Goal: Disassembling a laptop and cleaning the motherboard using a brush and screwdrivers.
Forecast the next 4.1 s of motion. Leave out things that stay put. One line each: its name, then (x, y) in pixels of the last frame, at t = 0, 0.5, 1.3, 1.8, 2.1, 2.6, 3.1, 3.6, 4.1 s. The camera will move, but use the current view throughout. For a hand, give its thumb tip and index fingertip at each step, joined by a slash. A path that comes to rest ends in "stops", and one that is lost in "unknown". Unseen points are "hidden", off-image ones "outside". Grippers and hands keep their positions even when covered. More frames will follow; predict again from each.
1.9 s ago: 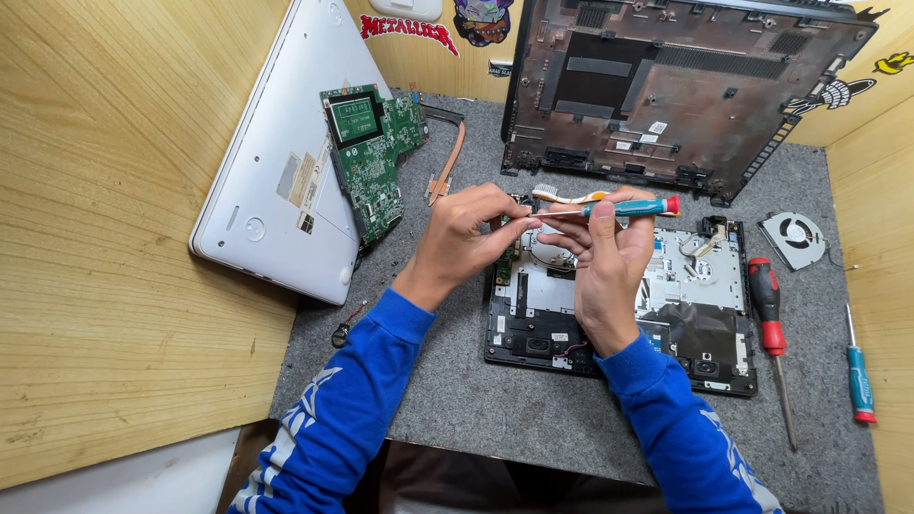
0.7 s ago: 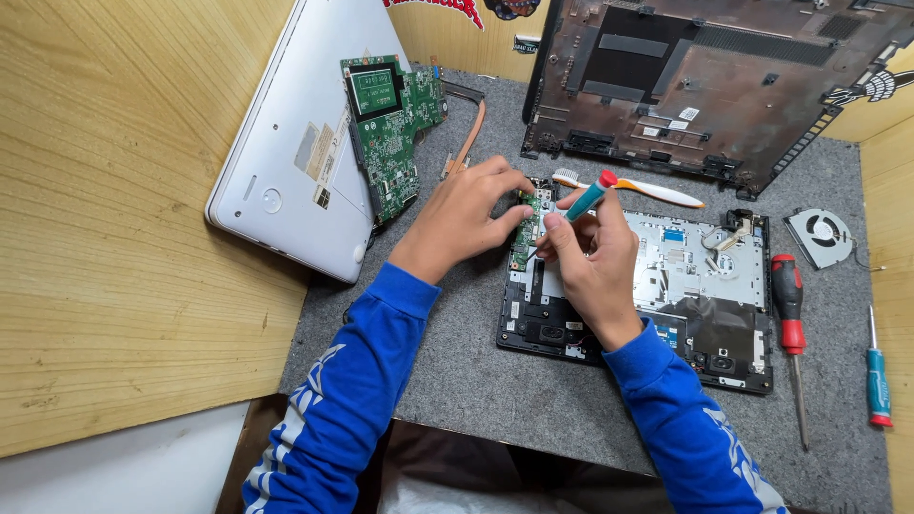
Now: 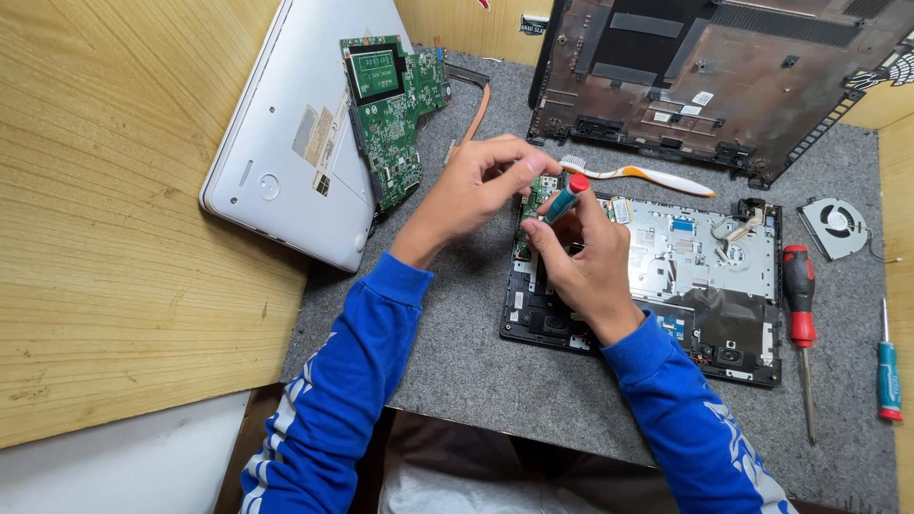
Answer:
teal screwdriver with red cap: (558, 207) (549, 215) (560, 213) (546, 195) (559, 194) (599, 179) (606, 177) (619, 189) (631, 195)
left hand: (543, 159)/(555, 172) (551, 207)/(566, 200) (556, 219)/(573, 214) (568, 214)/(539, 199) (551, 168)/(561, 150) (525, 213)/(542, 210) (459, 186)/(460, 161) (511, 170)/(505, 175) (538, 171)/(541, 191)
right hand: (528, 219)/(545, 212) (524, 236)/(533, 224) (516, 232)/(534, 223) (522, 233)/(523, 214) (546, 212)/(549, 165) (580, 189)/(610, 158) (586, 185)/(616, 159) (597, 189)/(634, 176) (606, 189)/(651, 185)

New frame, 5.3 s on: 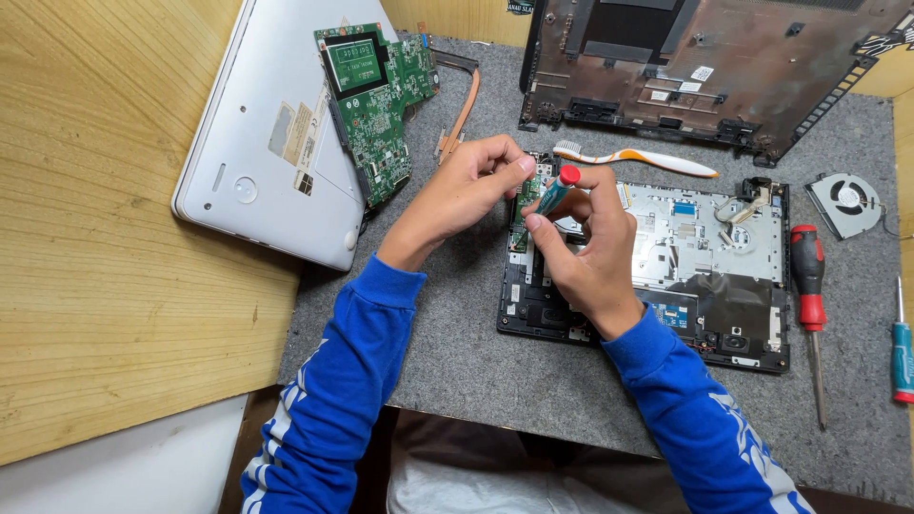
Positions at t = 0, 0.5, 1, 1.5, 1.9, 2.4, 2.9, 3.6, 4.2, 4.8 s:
teal screwdriver with red cap: (551, 198) (557, 199) (597, 184) (616, 188) (618, 191) (608, 191) (610, 192) (607, 189) (560, 201) (541, 203)
left hand: (530, 165)/(532, 177) (538, 166)/(537, 178) (529, 209)/(532, 219) (534, 182)/(536, 199) (533, 181)/(533, 199) (534, 185)/(535, 205) (531, 183)/(533, 201) (530, 186)/(533, 204) (526, 164)/(547, 163) (545, 173)/(568, 148)
right hand: (531, 213)/(555, 182) (537, 209)/(562, 182) (570, 190)/(608, 170) (585, 189)/(633, 174) (585, 188)/(633, 177) (574, 190)/(617, 181) (578, 192)/(619, 179) (574, 190)/(615, 179) (537, 212)/(562, 185) (517, 217)/(541, 194)

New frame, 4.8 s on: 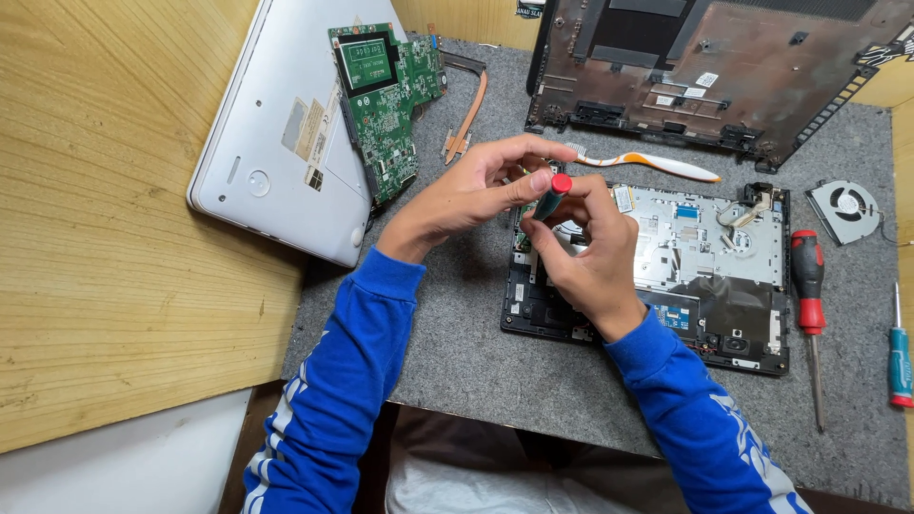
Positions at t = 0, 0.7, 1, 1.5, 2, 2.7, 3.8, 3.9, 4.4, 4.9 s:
teal screwdriver with red cap: (548, 203) (556, 189) (540, 192) (545, 204) (548, 208) (544, 211) (508, 172) stops
orange and white toothbrush: (640, 158) (640, 158) (640, 158) (640, 158) (640, 158) (640, 158) (598, 252) (584, 303) (674, 343) (613, 379)
left hand: (555, 173)/(576, 149) (569, 204)/(565, 176) (543, 192)/(568, 174) (547, 201)/(562, 189) (554, 199)/(573, 199) (569, 233)/(585, 233) (530, 180)/(525, 165) (530, 178)/(517, 163) (531, 181)/(521, 162) (530, 179)/(515, 180)
right hand: (524, 216)/(549, 194) (510, 220)/(545, 205) (524, 214)/(535, 160) (524, 229)/(527, 215) (518, 225)/(530, 220) (516, 229)/(548, 227) (612, 270)/(610, 275) (597, 334)/(601, 328) (692, 366)/(699, 373) (624, 406)/(627, 415)

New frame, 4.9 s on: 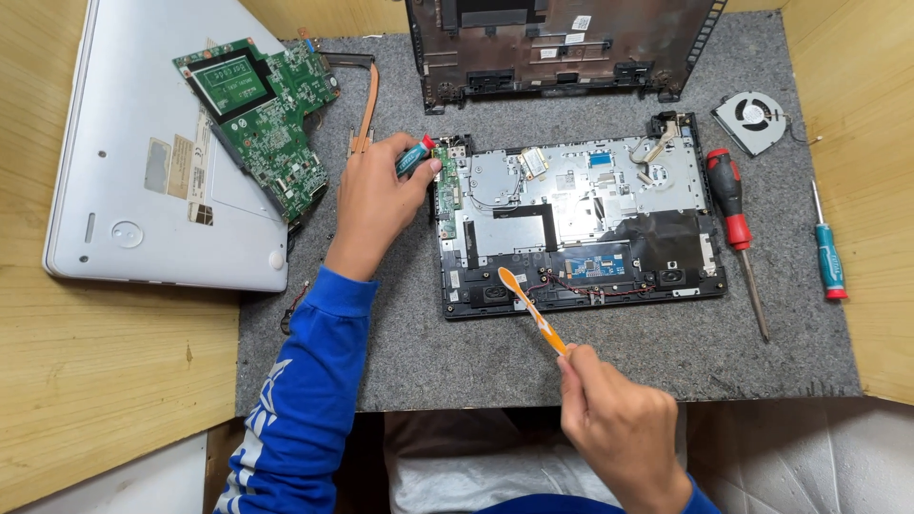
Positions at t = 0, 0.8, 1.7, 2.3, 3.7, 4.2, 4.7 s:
teal screwdriver with red cap: (408, 160) (408, 153) (480, 205) (482, 201) (483, 200) (508, 202) (515, 185)
orange and white toothbrush: (553, 338) (619, 265) (639, 263) (671, 297) (796, 233) stops
beige laptop display cable: (657, 148) (657, 148) (657, 148) (657, 148) (657, 148) (701, 108) (667, 141)
left hand: (434, 161)/(422, 165) (436, 161)/(426, 163) (471, 215)/(493, 187) (473, 214)/(492, 186) (488, 202)/(496, 188) (507, 212)/(514, 174) (506, 187)/(506, 181)
right hand: (569, 361)/(574, 369) (630, 286)/(643, 292) (651, 290)/(667, 296) (682, 324)/(687, 330) (647, 186)/(635, 147) (702, 107)/(699, 105) (663, 141)/(652, 143)

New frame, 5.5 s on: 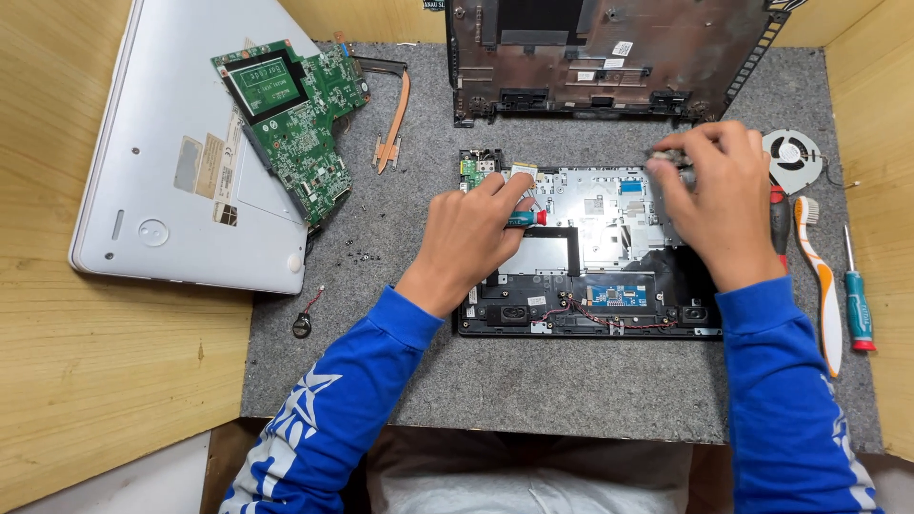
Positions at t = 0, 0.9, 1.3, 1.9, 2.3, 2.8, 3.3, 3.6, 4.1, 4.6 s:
teal screwdriver with red cap: (517, 220) (541, 209) (520, 243) (541, 238) stops
copper heat pipe heatsink: (401, 103) (401, 103) (402, 100) (414, 101) (512, 131) (603, 211) (704, 203) (684, 233) (647, 250) (650, 300)
beige laptop display cable: (671, 157) (692, 170) stops
left hand: (515, 201)/(521, 193) (537, 233)/(541, 144) (416, 145)/(387, 124) (405, 130)/(394, 138) (474, 168)/(469, 164) (566, 245)/(581, 182) (552, 226)/(558, 192) (555, 231)/(558, 204) (580, 267)/(571, 237) (585, 309)/(570, 279)
right hand: (656, 161)/(661, 146) (561, 218)/(565, 212) (548, 249)/(551, 222) (613, 196)/(613, 184) (610, 197)/(607, 185) (649, 185)/(640, 155) (749, 187)/(753, 153) (729, 212)/(729, 185) (681, 235)/(680, 207) (691, 267)/(688, 248)

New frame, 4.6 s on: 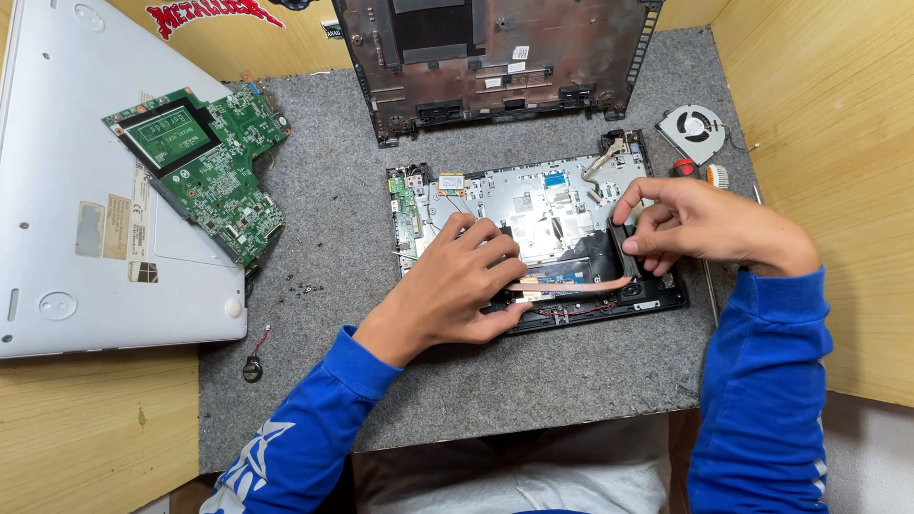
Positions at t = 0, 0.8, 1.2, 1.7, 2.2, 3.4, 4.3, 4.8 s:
copper heat pipe heatsink: (588, 287) (598, 339) (595, 351) stops
green laptop motherboard: (210, 170) (210, 170) (210, 170) (204, 147) (252, 125) (545, 225) (549, 225) (557, 235)
beige laptop display cable: (603, 158) (603, 158) (603, 158) (603, 158) (604, 163) (601, 170) (596, 181) (592, 164)
left hand: (528, 305)/(509, 279) (538, 359)/(524, 327) (541, 310)/(525, 292) (274, 153)/(201, 113) (243, 151)/(224, 118) (510, 242)/(508, 253) (464, 247)/(510, 231) (491, 260)/(525, 244)
right hand: (624, 249)/(619, 231) (624, 283)/(626, 275) (624, 299)/(625, 293) (611, 203)/(610, 203) (616, 171)/(617, 166) (610, 175)/(602, 167) (605, 182)/(602, 179) (602, 167)/(601, 166)

